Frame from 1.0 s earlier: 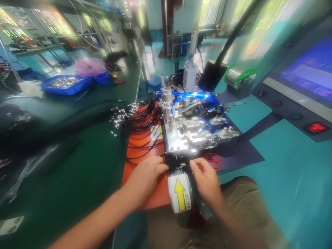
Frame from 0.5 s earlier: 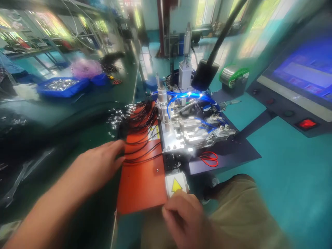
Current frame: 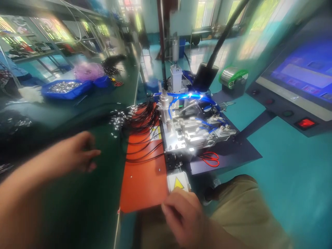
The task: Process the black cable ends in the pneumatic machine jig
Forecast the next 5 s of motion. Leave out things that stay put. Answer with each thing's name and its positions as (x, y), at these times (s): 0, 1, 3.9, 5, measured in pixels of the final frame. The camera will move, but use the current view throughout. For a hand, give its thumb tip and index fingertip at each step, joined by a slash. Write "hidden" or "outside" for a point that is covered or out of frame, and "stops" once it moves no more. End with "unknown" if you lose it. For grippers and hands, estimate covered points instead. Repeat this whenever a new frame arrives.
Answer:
black cable: (93, 144) (183, 172) (180, 168) (179, 169)
left hand: (100, 151)/(95, 149) (177, 177)/(178, 178) (178, 176)/(182, 171) (174, 177)/(174, 179)
right hand: (171, 209)/(167, 213) (194, 175)/(195, 174) unknown

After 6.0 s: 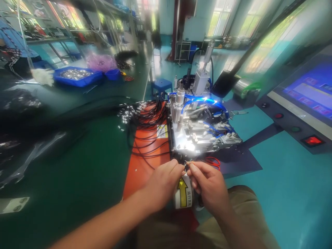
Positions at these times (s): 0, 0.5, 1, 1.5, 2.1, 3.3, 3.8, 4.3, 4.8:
left hand: (180, 175)/(182, 178) (177, 176)/(179, 179) (177, 177)/(181, 178) (177, 175)/(181, 178) (180, 175)/(184, 173) (171, 167)/(178, 168) (168, 166)/(176, 166) stops
right hand: (191, 165)/(188, 173) (194, 177)/(192, 169) (192, 171)/(193, 175) (192, 170)/(193, 174) (192, 168)/(194, 172) (189, 160)/(190, 168) stops

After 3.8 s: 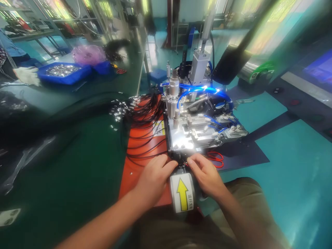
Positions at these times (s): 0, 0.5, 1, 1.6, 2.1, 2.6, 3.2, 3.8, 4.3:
left hand: (165, 168)/(175, 167) (166, 167)/(175, 167) (166, 167)/(175, 168) (166, 168)/(176, 168) (169, 170)/(179, 168) (170, 172)/(180, 170) (172, 173)/(180, 172) (172, 170)/(178, 168) (171, 169)/(177, 166)

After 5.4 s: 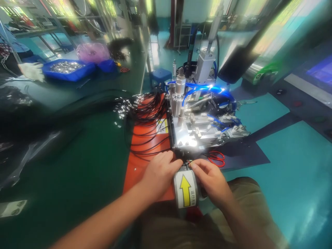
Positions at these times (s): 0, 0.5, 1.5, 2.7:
right hand: (191, 164)/(190, 170) (192, 161)/(192, 168) (187, 159)/(187, 161) (193, 156)/(191, 161)

